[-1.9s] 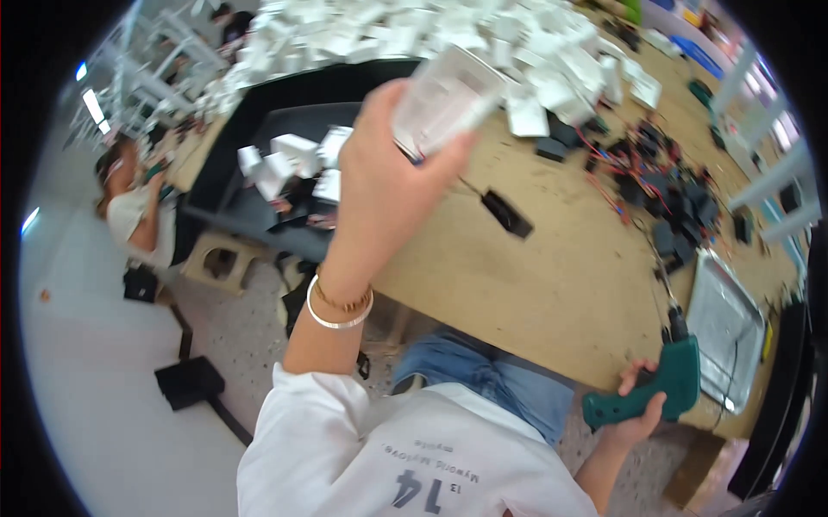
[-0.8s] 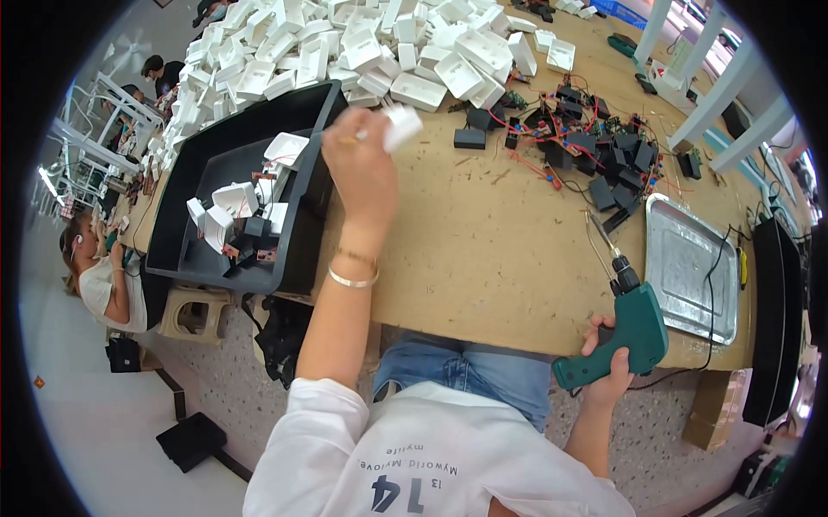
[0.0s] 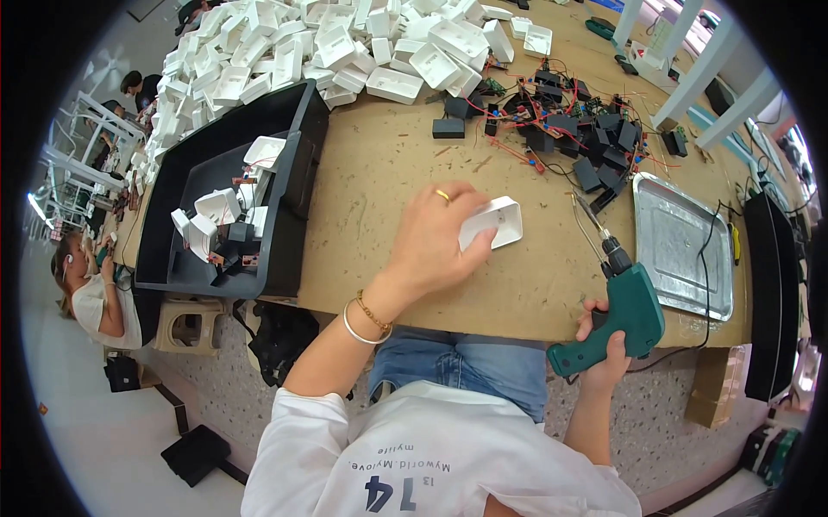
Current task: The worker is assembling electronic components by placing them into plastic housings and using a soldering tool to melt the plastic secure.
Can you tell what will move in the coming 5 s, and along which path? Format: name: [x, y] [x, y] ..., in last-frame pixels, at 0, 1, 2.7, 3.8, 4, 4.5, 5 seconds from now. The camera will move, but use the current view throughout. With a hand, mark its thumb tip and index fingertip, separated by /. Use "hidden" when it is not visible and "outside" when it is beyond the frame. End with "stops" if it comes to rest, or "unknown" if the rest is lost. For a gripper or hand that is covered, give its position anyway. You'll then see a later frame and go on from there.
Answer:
green soldering gun: [633, 310] [631, 304] [639, 301] [594, 314] stops
black battery holder with wires: hidden [337, 175] [374, 259] [392, 265] stops
left hand: [481, 228]/[485, 202] [392, 103]/[402, 115] [472, 256]/[460, 258] [486, 247]/[483, 241] stops
right hand: [624, 333]/[603, 301] [625, 329]/[600, 298] [570, 314]/[599, 277] [563, 345]/[569, 311] [562, 341]/[568, 310] [561, 340]/[572, 309] [560, 344]/[568, 318]

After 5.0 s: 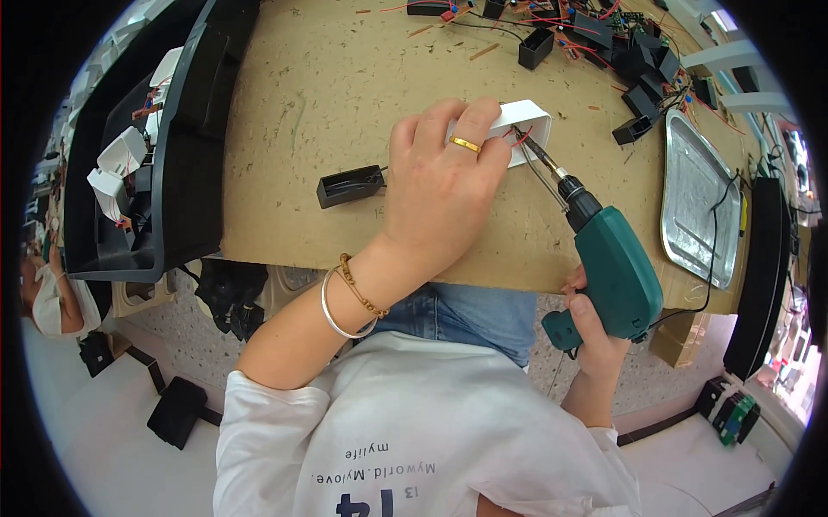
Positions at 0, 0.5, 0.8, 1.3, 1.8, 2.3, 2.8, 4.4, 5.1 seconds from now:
green soldering gun: [616, 266] [619, 271] [618, 272] [614, 270] [616, 270] [616, 271] [621, 283] [612, 269] [612, 266]

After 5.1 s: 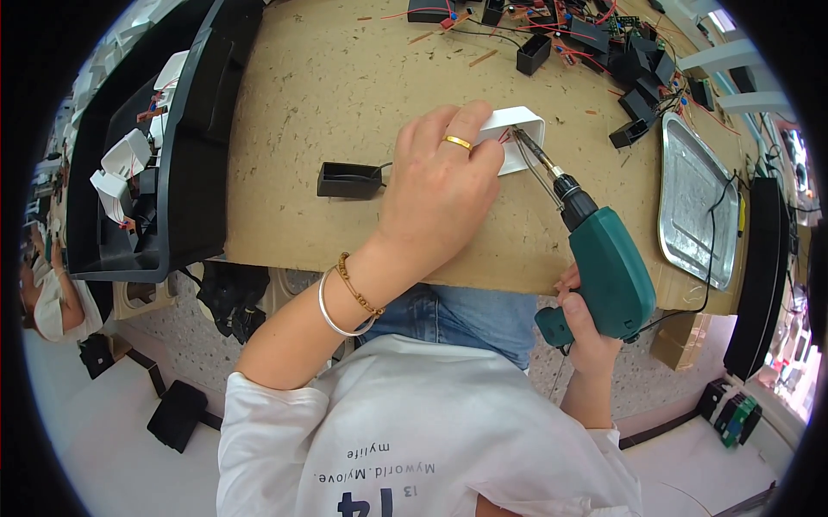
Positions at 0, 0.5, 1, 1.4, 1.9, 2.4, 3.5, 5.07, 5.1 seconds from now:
green soldering gun: [609, 268] [609, 267] [621, 284] [613, 283] [606, 270] [611, 270] [613, 272] [628, 271] [628, 270]
white plastic housing: [507, 140] [506, 139] [508, 140] [505, 140] [508, 140] [510, 141] [510, 140] [130, 85] [142, 79]
black battery holder with wires: [349, 180] [349, 180] [350, 179] [349, 181] [350, 180] [350, 179] [350, 179] [119, 190] [120, 188]
left hand: [481, 169]/[482, 158] [482, 169]/[478, 162] [483, 169]/[480, 161] [483, 164]/[475, 164] [482, 166]/[478, 161] [485, 167]/[481, 160] [485, 167]/[483, 158] [144, 80]/[103, 75] [158, 60]/[120, 60]
right hand: [564, 300]/[571, 264] [562, 301]/[571, 265] [582, 314]/[587, 269] [568, 312]/[578, 268] [564, 294]/[571, 274] [563, 302]/[574, 263] [569, 301]/[575, 262] [596, 302]/[595, 256] [596, 300]/[595, 254]

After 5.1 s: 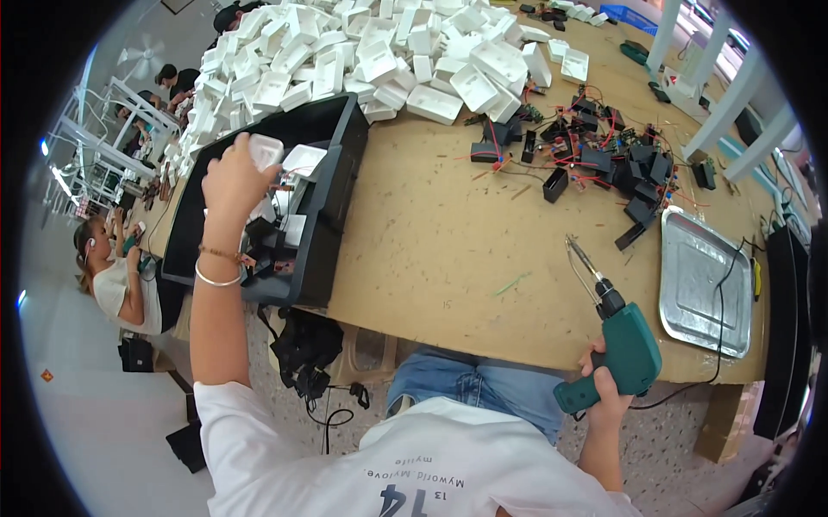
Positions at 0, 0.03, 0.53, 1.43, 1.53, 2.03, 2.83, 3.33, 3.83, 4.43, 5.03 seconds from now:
green soldering gun: [629, 346] [629, 346] [626, 349] [640, 350] [640, 350] [639, 346] [639, 349] [643, 349] [635, 369] [607, 382] [603, 380]
white plastic housing: [264, 154] [275, 154] [278, 172] stops
white plastic housing: [474, 88] [474, 88] [473, 85] [505, 244] [505, 244] [505, 244] [522, 257] [527, 279] [508, 259] [516, 264] [518, 266]
black battery holder with wires: [555, 185] [555, 185] [555, 185] [555, 185] [555, 185] [553, 185] [476, 334] [470, 340] [475, 346] [483, 350] [484, 353]
left hand: [283, 159]/[248, 135] [296, 148]/[263, 132] [490, 93]/[456, 97] [487, 171]/[460, 171] [489, 152]/[466, 155] [506, 124]/[497, 130] [509, 252]/[509, 238] [522, 284]/[523, 276] [509, 262]/[503, 257] [515, 273]/[509, 272] [522, 277]/[513, 276]
right hand: [601, 372]/[604, 339] [601, 371]/[605, 338] [595, 373]/[603, 338] [616, 372]/[613, 339] [616, 372]/[613, 339] [612, 370]/[615, 333] [611, 370]/[614, 334] [616, 372]/[617, 336] [606, 393]/[603, 360] [572, 401]/[585, 367] [562, 399]/[581, 369]

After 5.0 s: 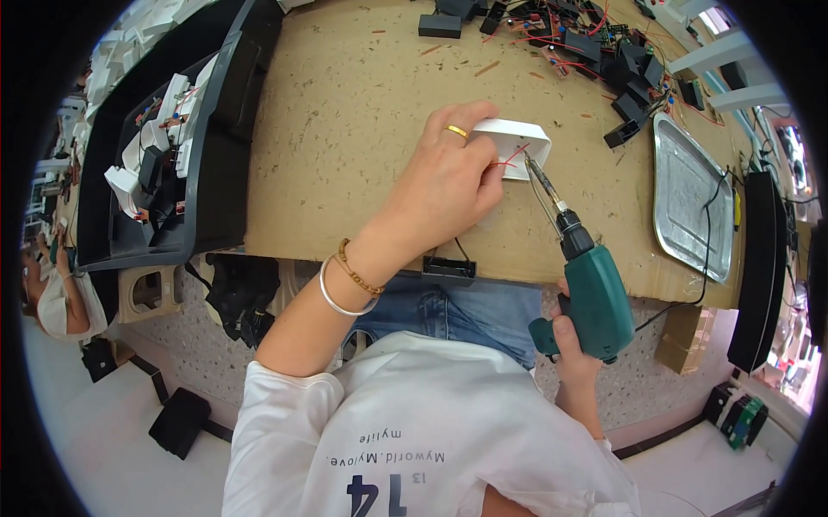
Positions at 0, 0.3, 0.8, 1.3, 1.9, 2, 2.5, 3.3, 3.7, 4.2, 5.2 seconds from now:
green soldering gun: [598, 297] [599, 299] [604, 300] [614, 286] [615, 281] [614, 279] [623, 273] [621, 266] [622, 267] [620, 268] hidden
black battery holder with wires: [449, 268] [461, 282] stops
left hand: [493, 169]/[481, 167] [505, 169]/[493, 169] [503, 164]/[501, 157] [509, 165]/[503, 160] [508, 166]/[503, 162] [508, 165]/[501, 161] stops
right hand: [553, 321]/[568, 282] [554, 320]/[572, 280] [560, 318]/[578, 278] [572, 306]/[582, 270] [572, 305]/[586, 265] [572, 305]/[586, 263] [583, 302]/[594, 262] [583, 295]/[595, 261] [581, 297]/[589, 267] [580, 299]/[589, 264] unknown

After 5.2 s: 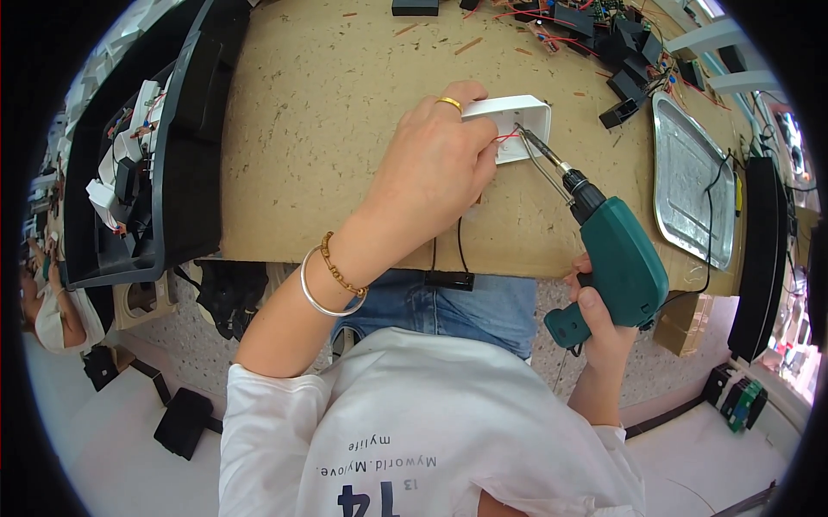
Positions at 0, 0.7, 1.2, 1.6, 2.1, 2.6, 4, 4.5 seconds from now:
green soldering gun: hidden hidden [622, 258] [626, 260] [626, 261] [626, 262] [652, 276] [654, 275]
white plastic housing: [507, 129] [507, 129] [507, 129] [508, 129] [507, 129] [506, 131] [503, 152] [516, 145]
black battery holder with wires: [449, 279] [448, 280] [449, 280] [449, 280] [449, 279] [449, 280] [458, 222] [476, 243]

